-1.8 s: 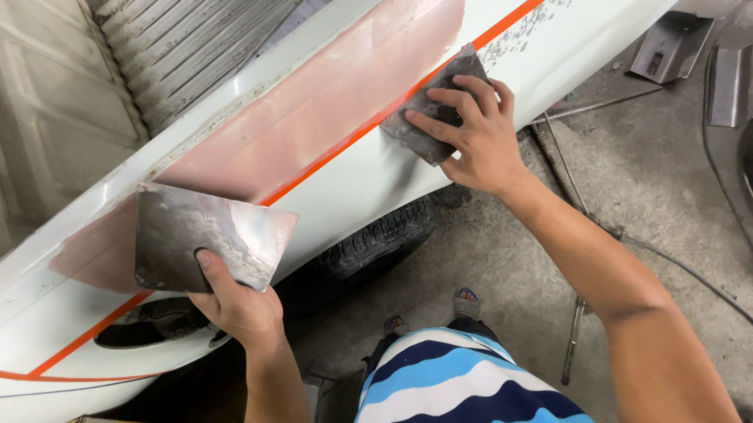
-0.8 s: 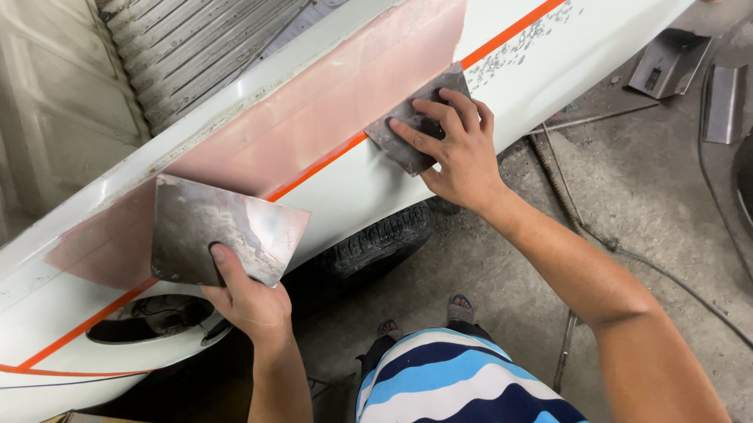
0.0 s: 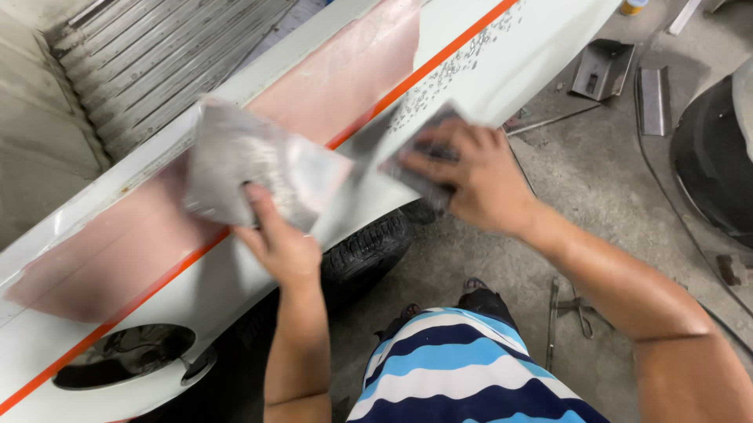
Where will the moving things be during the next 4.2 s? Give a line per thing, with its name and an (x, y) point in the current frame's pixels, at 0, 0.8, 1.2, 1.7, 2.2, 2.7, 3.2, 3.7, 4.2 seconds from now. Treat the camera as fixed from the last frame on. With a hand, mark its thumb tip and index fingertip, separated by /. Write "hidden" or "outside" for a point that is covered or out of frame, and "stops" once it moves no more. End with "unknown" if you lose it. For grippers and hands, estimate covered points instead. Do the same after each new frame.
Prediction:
larger metal putty plate with pink filler: (261, 168) (197, 232) (202, 233) (206, 234) (240, 218) (374, 161) (299, 164) (273, 191) (267, 192)
dark metal putty spreader: (431, 156) (401, 81) (423, 37) (390, 64) (406, 105) (466, 139) (443, 119) outside (426, 71)
left hand: (251, 194)/(254, 185) (188, 254)/(169, 228) (194, 254)/(176, 227) (197, 252)/(177, 229) (234, 234)/(227, 214) (345, 165)/(361, 148) (288, 180)/(291, 167) (260, 208)/(254, 185) (255, 206)/(250, 184)
right hand: (439, 185)/(400, 163) (412, 124)/(376, 87) (434, 82)/(410, 39) (400, 109)/(364, 63) (409, 142)/(381, 105) (474, 171)/(433, 147) (447, 151)/(415, 132) (444, 42)/outside (425, 111)/(397, 72)

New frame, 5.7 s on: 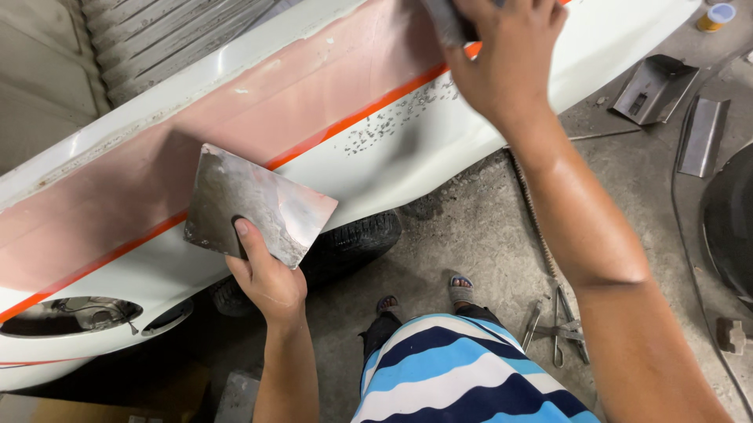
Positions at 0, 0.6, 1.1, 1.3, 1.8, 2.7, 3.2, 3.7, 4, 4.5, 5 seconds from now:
larger metal putty plate with pink filler: (256, 207) (267, 203) (414, 184) (442, 203) (474, 221) (315, 183) (292, 217) (287, 214) stops
dark metal putty spreader: (461, 12) (428, 114) (485, 239) (543, 216) (522, 208) (532, 159) (472, 26) (458, 67) (461, 79) (444, 21) (439, 101)
left hand: (240, 224)/(240, 193) (252, 223)/(250, 195) (389, 184)/(416, 170) (411, 194)/(440, 184) (459, 205)/(479, 206) (306, 195)/(309, 186) (276, 227)/(276, 198) stops
right hand: (439, 57)/outside (434, 156)/(394, 119) (479, 286)/(455, 259) (553, 248)/(517, 220) (530, 184)/(517, 162) (549, 166)/(530, 142) (492, 66)/(463, 10) (451, 112)/(425, 68) (457, 119)/(436, 74) (446, 66)/(437, 5) (434, 142)/(408, 99)

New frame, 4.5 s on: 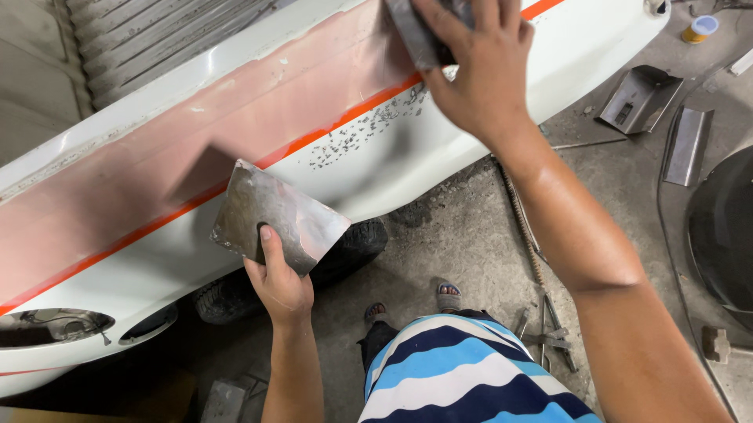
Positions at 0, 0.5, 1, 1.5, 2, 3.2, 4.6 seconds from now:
larger metal putty plate with pink filler: (278, 219) (276, 218) (276, 221) (276, 219) (280, 219) (403, 171) (267, 202)
dark metal putty spreader: (433, 24) (430, 103) (451, 13) (440, 94) (484, 9) (503, 150) (466, 62)
left hand: (267, 229)/(265, 199) (264, 229)/(265, 199) (264, 231)/(264, 200) (266, 231)/(265, 200) (267, 230)/(264, 199) (391, 179)/(403, 174) (255, 214)/(252, 185)
right hand: (436, 68)/(426, 8) (425, 142)/(398, 101) (456, 45)/outside (435, 139)/(408, 101) (473, 40)/outside (525, 206)/(470, 167) (459, 105)/(443, 55)

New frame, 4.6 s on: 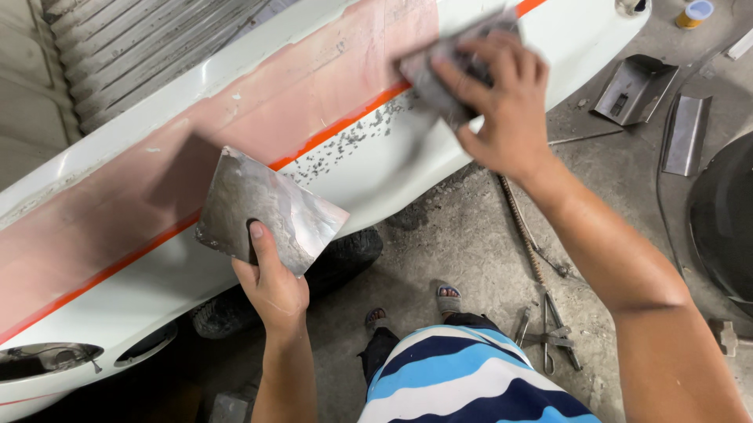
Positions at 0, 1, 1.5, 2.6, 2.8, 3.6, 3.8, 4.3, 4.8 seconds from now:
larger metal putty plate with pink filler: (268, 213) (273, 212) (284, 209) (403, 181) (397, 170) (344, 164) (271, 173) (263, 200) (267, 201)
dark metal putty spreader: (459, 68) (435, 99) (473, 23) (497, 185) (525, 143) (466, 182) (495, 57) (498, 17) (507, 17)
left hand: (257, 225)/(254, 197) (260, 226)/(259, 202) (271, 222)/(273, 199) (372, 179)/(392, 161) (387, 177)/(406, 184) (326, 170)/(340, 162) (264, 187)/(272, 173) (252, 210)/(259, 189) (256, 212)/(258, 190)
right hand: (454, 110)/(436, 63) (426, 137)/(408, 90) (448, 67)/outside (489, 217)/(452, 192) (535, 189)/(490, 152) (478, 202)/(422, 192) (495, 106)/(458, 67) (498, 76)/(463, 24) (489, 72)/(480, 13)

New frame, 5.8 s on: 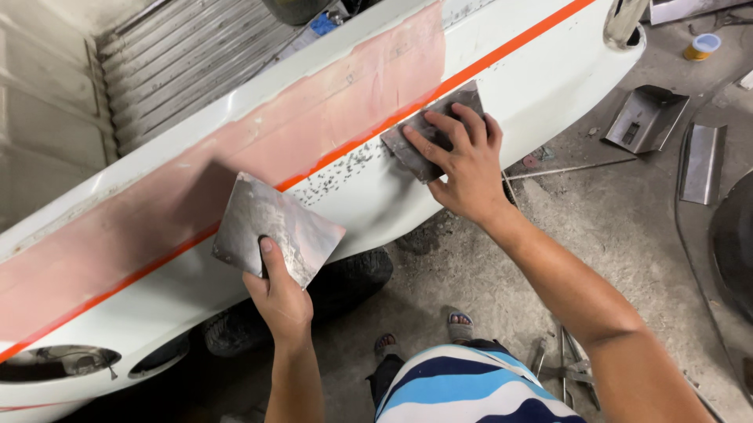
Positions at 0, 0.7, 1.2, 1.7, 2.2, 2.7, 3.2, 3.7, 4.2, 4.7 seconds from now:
larger metal putty plate with pink filler: (275, 231) (348, 253) (308, 285) (302, 293) (286, 306) (316, 306) (376, 310) (293, 319) (274, 322) (265, 329)
dark metal putty spreader: (435, 132) (461, 211) outside (493, 29) (383, 60) (375, 189) (486, 278) (479, 18) (396, 64) (251, 109)
left hand: (266, 245)/(269, 225) (323, 254)/(346, 231) (289, 292)/(299, 267) (281, 301)/(293, 276) (264, 318)/(274, 291) (297, 305)/(315, 289) (357, 295)/(377, 277) (271, 324)/(288, 303) (252, 325)/(270, 308) (241, 333)/(260, 313)
right hand: (434, 175)/(407, 133) (491, 235)/(436, 221) (568, 32)/outside (496, 60)/(462, 28) (395, 93)/(350, 60) (382, 203)/(368, 172) (484, 277)/(474, 239) (475, 52)/(430, 36) (395, 88)/(350, 67) (267, 131)/(201, 113)

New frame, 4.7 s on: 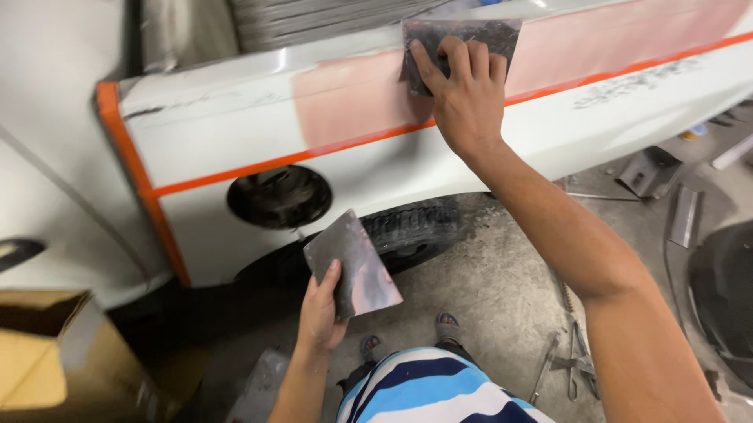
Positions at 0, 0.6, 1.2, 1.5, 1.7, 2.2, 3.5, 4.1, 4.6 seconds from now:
larger metal putty plate with pink filler: (351, 266) (362, 283) (338, 262) (327, 270) (333, 270) (321, 271) (353, 258) (394, 253) (440, 296)
dark metal putty spreader: (459, 56) (447, 187) (478, 121) (480, 38) (391, 50) (435, 56) (443, 255) (444, 296) (485, 346)
left hand: (334, 262)/(343, 253) (354, 278)/(365, 267) (321, 259)/(332, 243) (311, 271)/(322, 256) (314, 271)/(324, 257) (304, 273)/(314, 259) (339, 254)/(350, 240) (389, 253)/(396, 240) (435, 279)/(456, 289)
right hand: (452, 81)/(421, 46) (444, 171)/(448, 149) (497, 138)/(465, 118) (473, 59)/(443, 46) (407, 67)/(370, 53) (428, 76)/(391, 53) (440, 251)/(431, 226) (449, 326)/(418, 310) (491, 372)/(474, 354)

